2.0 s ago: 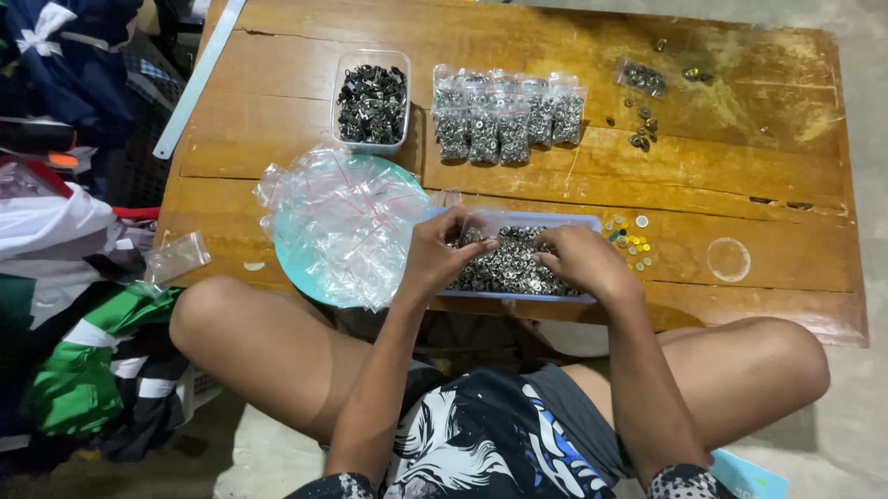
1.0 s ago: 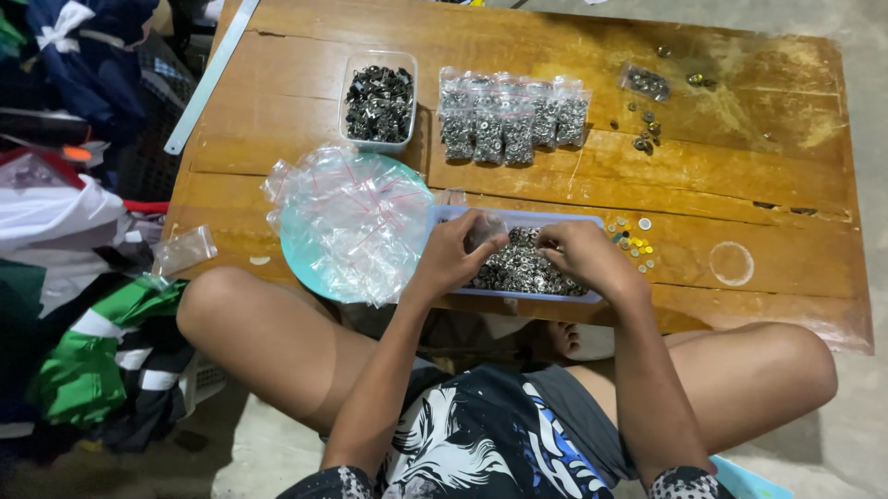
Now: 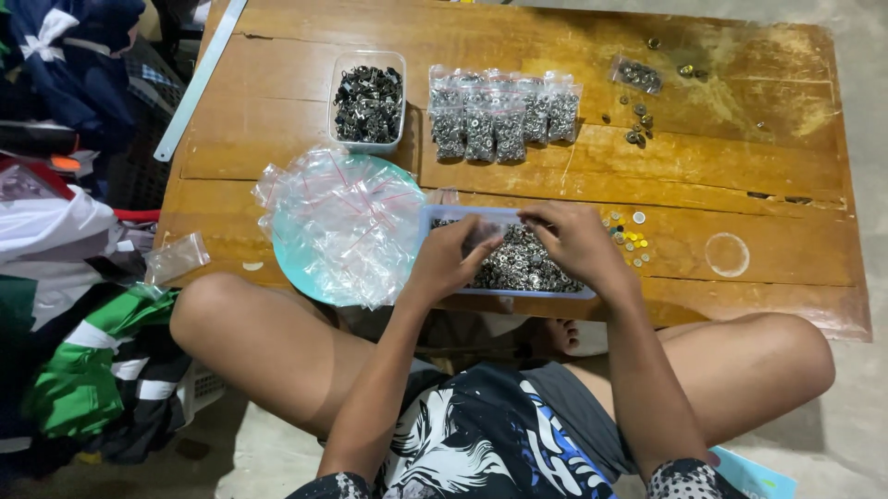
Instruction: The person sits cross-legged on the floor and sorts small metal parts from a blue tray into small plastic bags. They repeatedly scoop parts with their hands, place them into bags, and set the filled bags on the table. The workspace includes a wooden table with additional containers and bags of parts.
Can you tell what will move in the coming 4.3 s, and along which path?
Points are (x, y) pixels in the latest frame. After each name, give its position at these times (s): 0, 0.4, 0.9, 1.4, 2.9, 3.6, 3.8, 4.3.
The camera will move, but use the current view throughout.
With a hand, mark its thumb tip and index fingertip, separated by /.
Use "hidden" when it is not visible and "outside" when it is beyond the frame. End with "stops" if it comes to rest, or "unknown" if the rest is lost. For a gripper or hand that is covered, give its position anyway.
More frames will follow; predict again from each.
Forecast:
right hand: (531, 227)/(516, 211) (493, 274)/(472, 253) (517, 257)/(510, 253) (523, 254)/(510, 240) (515, 242)/(499, 227) (509, 269)/(499, 259) (519, 264)/(504, 254) (519, 239)/(511, 227)

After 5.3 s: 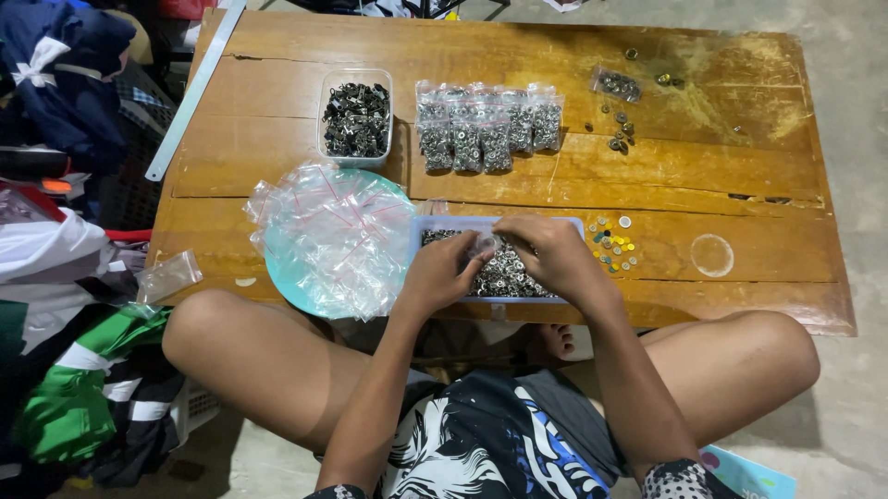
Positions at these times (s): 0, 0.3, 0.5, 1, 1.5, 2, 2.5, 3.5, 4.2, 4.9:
right hand: (510, 237)/(491, 229) (504, 264)/(501, 249) (506, 277)/(504, 269) (505, 266)/(500, 261) (513, 261)/(499, 251) (510, 250)/(498, 239) (511, 254)/(495, 241) (503, 241)/(492, 225) (498, 230)/(487, 218) (497, 235)/(490, 226)

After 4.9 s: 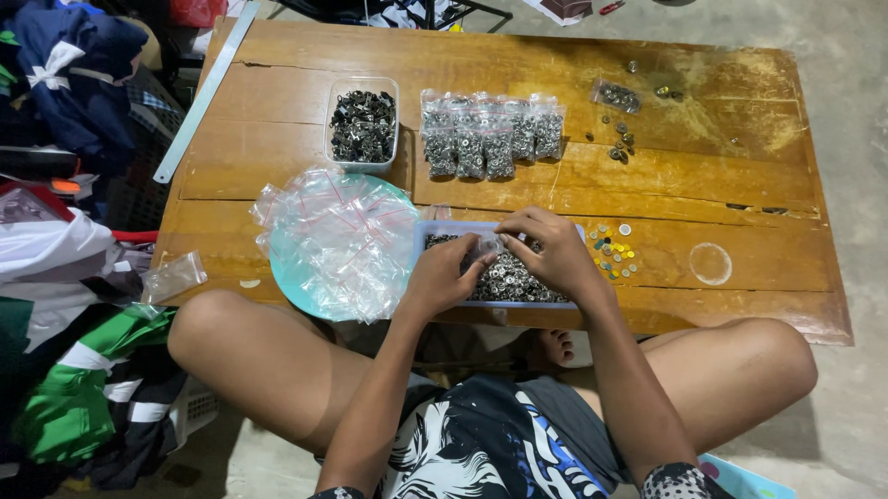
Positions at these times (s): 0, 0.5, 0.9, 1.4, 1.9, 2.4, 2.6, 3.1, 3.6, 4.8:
small clear zip bag: (486, 248) (481, 245) (468, 231) (471, 245) (487, 252) (486, 254) (487, 254) (486, 254) (469, 243) (476, 244)
left hand: (495, 260)/(482, 251) (495, 262)/(481, 243) (480, 252)/(469, 222) (490, 257)/(483, 232) (493, 267)/(485, 238) (493, 273)/(489, 240) (493, 274)/(490, 240) (493, 269)/(482, 247) (489, 259)/(472, 246) (488, 255)/(474, 246)
right hand: (501, 239)/(495, 230) (507, 234)/(501, 222) (503, 290)/(496, 273) (512, 255)/(498, 245) (509, 248)/(495, 232) (508, 249)/(495, 235) (509, 247)/(496, 234) (525, 248)/(504, 233) (509, 265)/(499, 245) (513, 251)/(500, 245)

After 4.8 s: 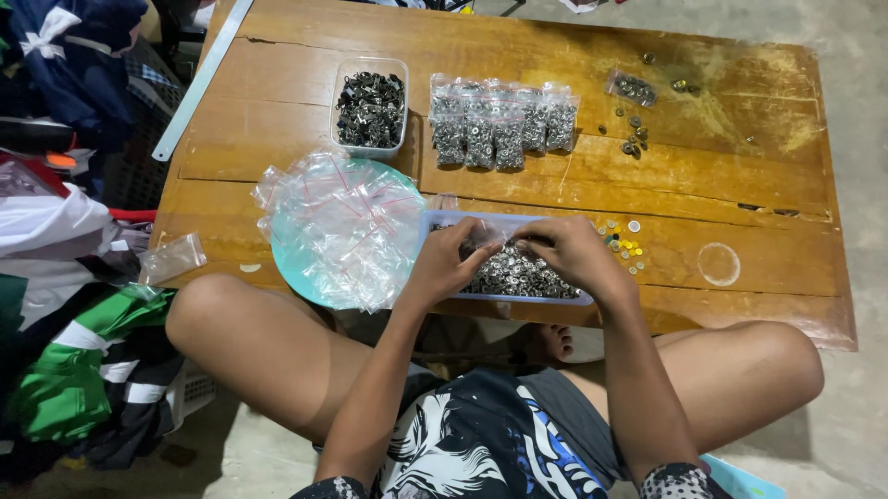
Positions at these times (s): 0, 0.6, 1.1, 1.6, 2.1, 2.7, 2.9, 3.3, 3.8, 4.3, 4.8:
right hand: (523, 245)/(510, 238) (518, 235)/(504, 220) (540, 230)/(523, 215) (517, 280)/(513, 268) (537, 253)/(527, 252) (520, 229)/(512, 224) (505, 235)/(500, 224) (518, 225)/(508, 221) (509, 275)/(506, 254) (524, 256)/(515, 247) (521, 251)/(516, 239)

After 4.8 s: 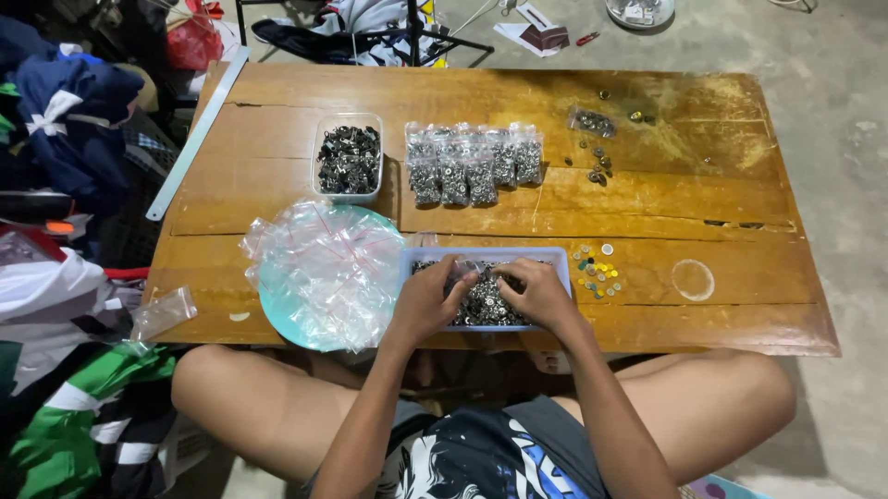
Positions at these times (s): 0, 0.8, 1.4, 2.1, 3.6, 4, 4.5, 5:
right hand: (497, 283)/(491, 272) (496, 285)/(492, 276) (497, 285)/(489, 275) (494, 289)/(489, 275) (494, 291)/(488, 280) (505, 287)/(496, 278) (515, 299)/(506, 291) (510, 295)/(505, 287)

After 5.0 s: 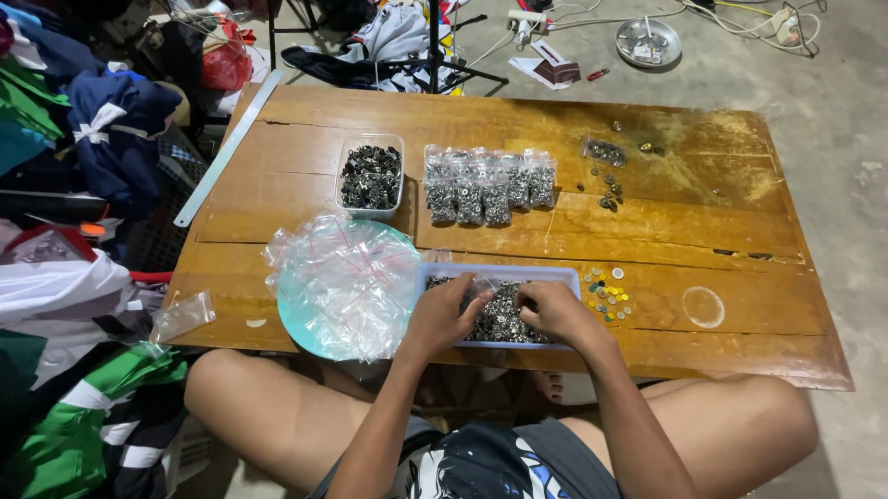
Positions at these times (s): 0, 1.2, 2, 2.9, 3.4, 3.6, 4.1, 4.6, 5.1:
right hand: (523, 312)/(517, 305) (516, 292)/(509, 281) (516, 294)/(506, 286) (514, 284)/(505, 272) (529, 307)/(523, 300) (520, 310)/(517, 296) (518, 317)/(512, 312) (513, 290)/(506, 278) (518, 286)/(506, 273)

